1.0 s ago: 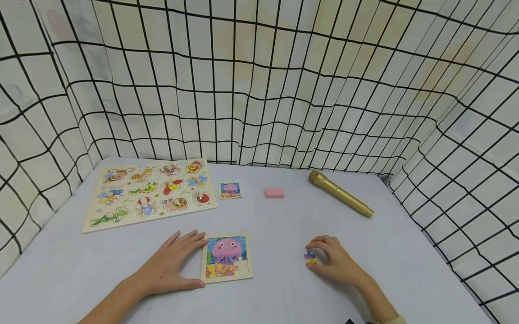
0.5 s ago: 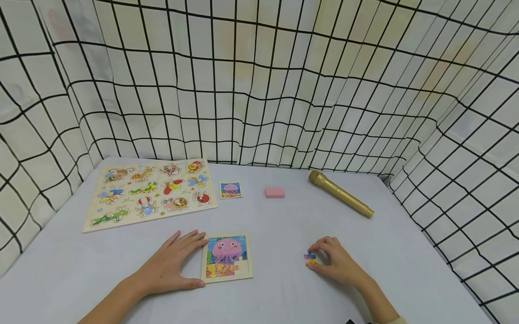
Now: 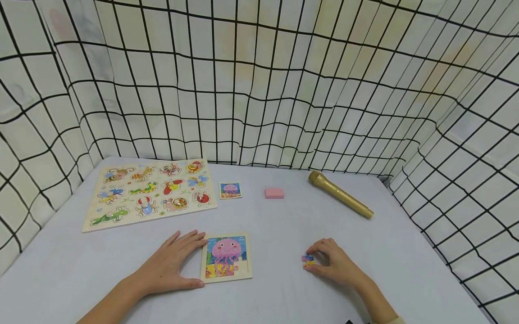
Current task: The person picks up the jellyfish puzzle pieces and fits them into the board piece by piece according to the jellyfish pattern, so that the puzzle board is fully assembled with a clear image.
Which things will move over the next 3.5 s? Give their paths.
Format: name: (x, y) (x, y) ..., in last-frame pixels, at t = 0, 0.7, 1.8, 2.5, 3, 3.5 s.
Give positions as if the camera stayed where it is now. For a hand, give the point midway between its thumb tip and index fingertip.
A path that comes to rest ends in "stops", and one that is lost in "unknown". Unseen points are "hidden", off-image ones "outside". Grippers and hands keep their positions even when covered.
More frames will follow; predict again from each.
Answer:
small colorful jellyfish puzzle piece: (308, 260) (294, 258) (247, 261) (240, 264) stops
right hand: (297, 260) (282, 257) (237, 261) (230, 263) stops

